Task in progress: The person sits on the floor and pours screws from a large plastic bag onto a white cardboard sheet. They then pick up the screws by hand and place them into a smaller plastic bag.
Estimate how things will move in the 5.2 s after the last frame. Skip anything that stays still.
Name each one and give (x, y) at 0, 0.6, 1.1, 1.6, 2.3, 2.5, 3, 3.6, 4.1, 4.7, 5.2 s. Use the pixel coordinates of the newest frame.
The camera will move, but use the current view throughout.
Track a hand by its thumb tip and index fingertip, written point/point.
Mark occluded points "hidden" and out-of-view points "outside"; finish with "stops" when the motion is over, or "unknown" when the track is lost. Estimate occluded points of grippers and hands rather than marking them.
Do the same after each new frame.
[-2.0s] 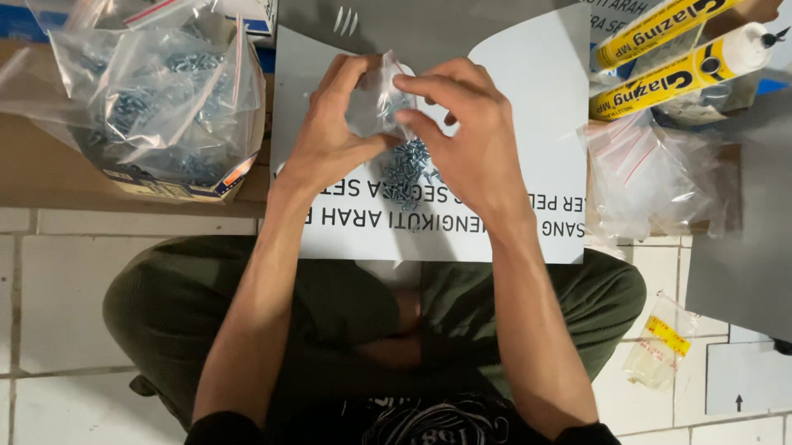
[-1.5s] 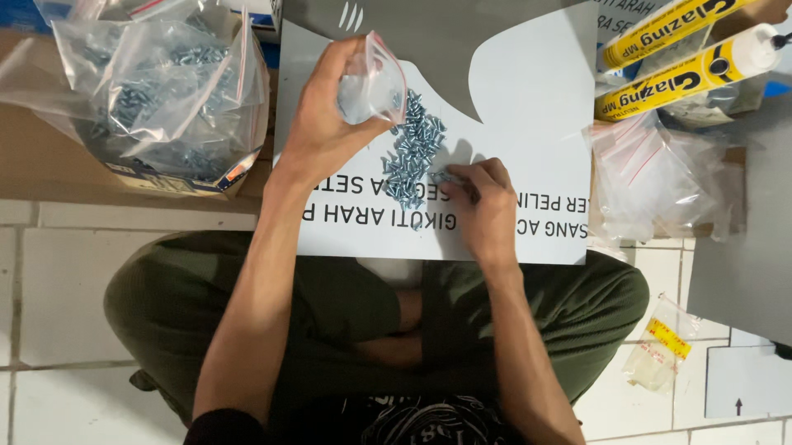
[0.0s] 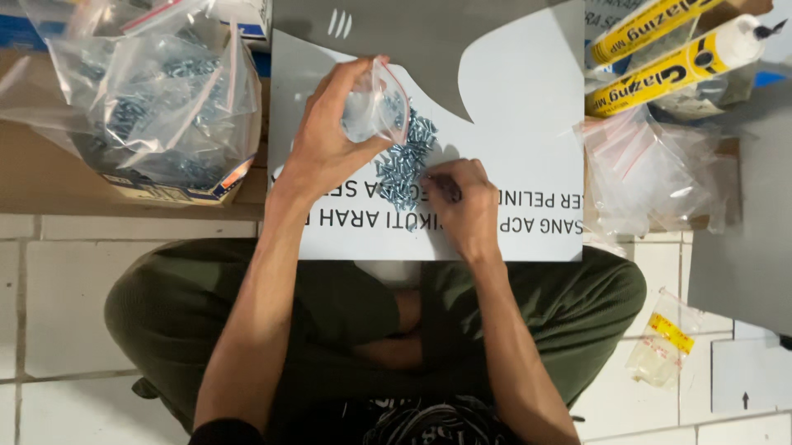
left hand: (396, 137)/(382, 65) (390, 137)/(389, 71) (399, 139)/(389, 68) (398, 139)/(388, 67) (401, 137)/(387, 68) (397, 137)/(387, 70) (392, 142)/(401, 80) (397, 132)/(389, 75) (390, 139)/(392, 78) (392, 135)/(384, 75) (396, 135)/(385, 80)
right hand: (428, 185)/(428, 176) (427, 122)/(425, 104) (404, 219)/(414, 206) (414, 221)/(418, 209) (457, 228)/(450, 214) (450, 231)/(442, 217) (402, 118)/(400, 94) (423, 198)/(421, 183) (454, 110)/(469, 98) (426, 171)/(421, 154) (449, 166)/(451, 155)

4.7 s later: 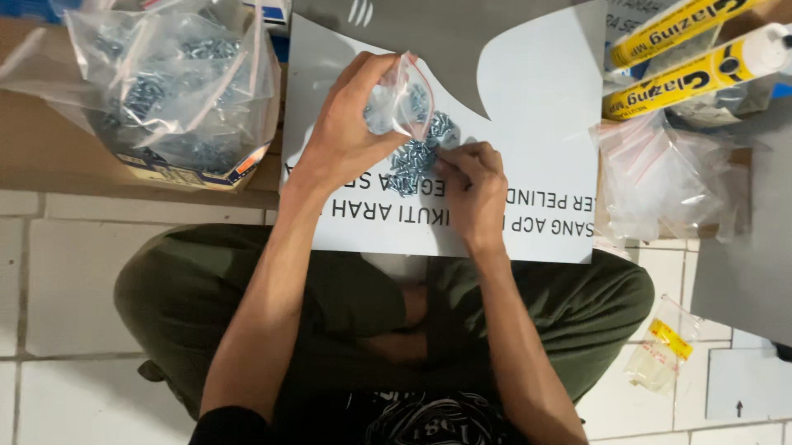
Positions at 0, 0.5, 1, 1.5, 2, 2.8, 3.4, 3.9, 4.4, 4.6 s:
small clear zip bag with red seal: (400, 100) (401, 100) (403, 103) (401, 101) (398, 100) (364, 77) (380, 84) (397, 95) stops
left hand: (415, 127)/(412, 65) (419, 128)/(413, 70) (421, 132)/(415, 74) (420, 128)/(414, 72) (419, 127)/(414, 68) (385, 93)/(371, 33) (403, 104)/(394, 43) (401, 122)/(404, 70) (408, 118)/(396, 80) (410, 117)/(401, 71)
right hand: (443, 166)/(438, 148) (466, 162)/(470, 151) (471, 89)/(481, 72) (487, 146)/(484, 132) (471, 154)/(477, 146) (356, 175)/(353, 169) (456, 156)/(452, 144) (439, 104)/(432, 80) (463, 171)/(464, 165) (439, 186)/(436, 171)

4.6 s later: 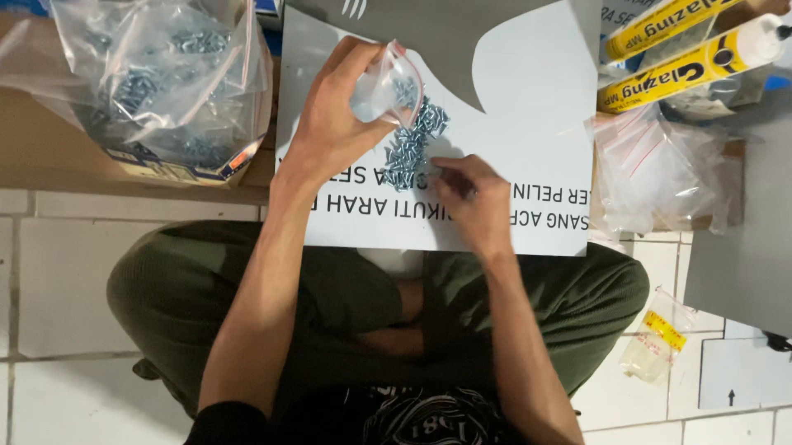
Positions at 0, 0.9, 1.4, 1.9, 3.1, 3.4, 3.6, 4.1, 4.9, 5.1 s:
left hand: (407, 111)/(397, 64) (407, 116)/(385, 75) (401, 113)/(389, 76) (404, 113)/(395, 72) (400, 114)/(389, 73) (399, 116)/(388, 77) (398, 114)/(389, 71) (404, 114)/(403, 62) (406, 112)/(404, 67) (404, 117)/(403, 72)
right hand: (437, 181)/(433, 166) (408, 197)/(429, 169) (435, 192)/(436, 185) (425, 170)/(421, 165) (450, 138)/(450, 131) (453, 144)/(456, 137) (453, 146)/(458, 139) (430, 78)/(439, 64) (417, 74)/(424, 44) (428, 72)/(427, 46)

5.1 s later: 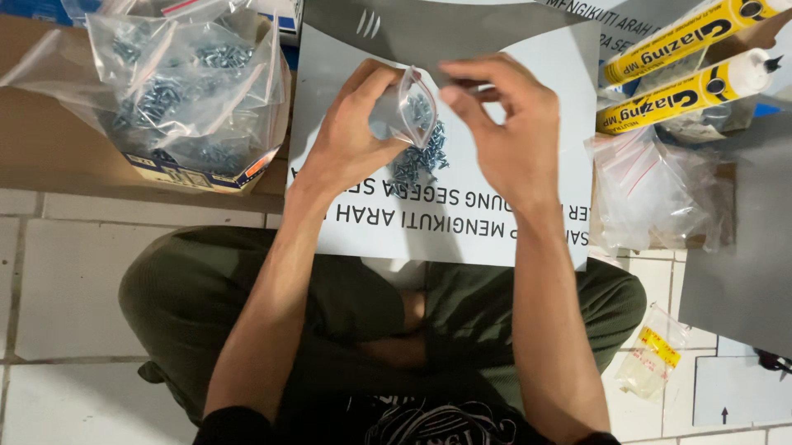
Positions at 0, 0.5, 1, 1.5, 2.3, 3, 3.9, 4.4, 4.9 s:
left hand: (416, 131)/(417, 88) (414, 130)/(405, 93) (417, 129)/(413, 86) (408, 134)/(415, 81) (411, 130)/(396, 96) (414, 132)/(409, 85) (414, 134)/(407, 94) (413, 128)/(404, 97) (411, 130)/(411, 82)
right hand: (442, 90)/(442, 66) (442, 170)/(447, 160) (485, 190)/(475, 177) (429, 101)/(429, 74) (466, 151)/(472, 136) (476, 101)/(461, 81) (473, 124)/(476, 112) (430, 87)/(438, 67) (419, 105)/(436, 92)

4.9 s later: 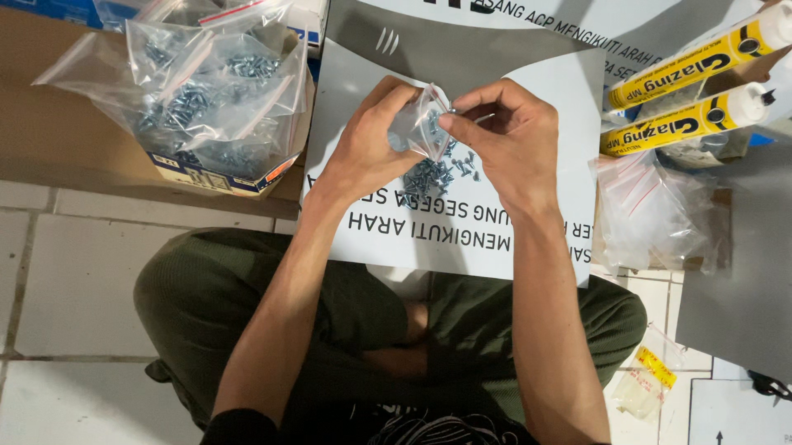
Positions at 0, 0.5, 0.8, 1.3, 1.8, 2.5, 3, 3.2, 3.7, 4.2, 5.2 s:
left hand: (430, 143)/(433, 97) (427, 145)/(428, 106) (434, 148)/(426, 111) (432, 147)/(426, 114) (427, 146)/(430, 106) (432, 147)/(427, 113) (425, 151)/(427, 107) (431, 149)/(430, 107) (432, 147)/(423, 113) (426, 148)/(425, 111) (422, 147)/(423, 105)
right hand: (440, 119)/(458, 107) (474, 179)/(481, 153) (479, 181)/(482, 179) (484, 168)/(486, 161) (445, 132)/(449, 98) (474, 178)/(470, 173) (461, 113)/(450, 89) (465, 114)/(462, 98) (467, 175)/(464, 162) (464, 181)/(467, 176) (454, 180)/(449, 158)

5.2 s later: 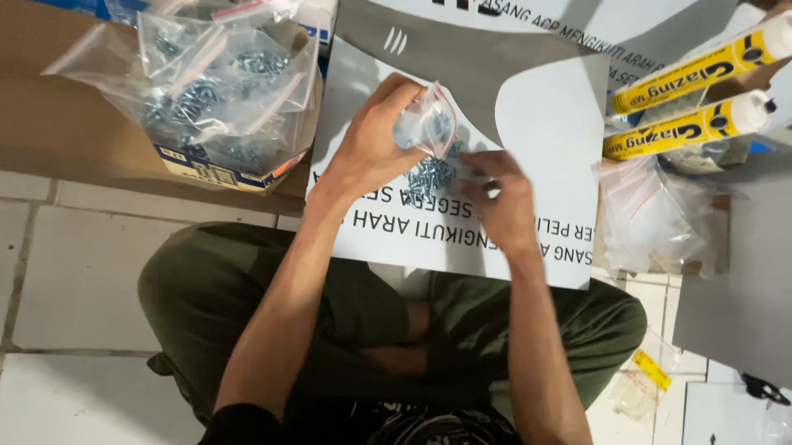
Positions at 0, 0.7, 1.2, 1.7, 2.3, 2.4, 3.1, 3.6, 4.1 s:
right hand: (460, 178)/(456, 156) (472, 187)/(475, 182) (470, 114)/(476, 118) (494, 166)/(492, 143) (459, 188)/(458, 184) (474, 168)/(472, 163) (457, 156)/(456, 142) (463, 174)/(469, 167) (452, 112)/(459, 96)

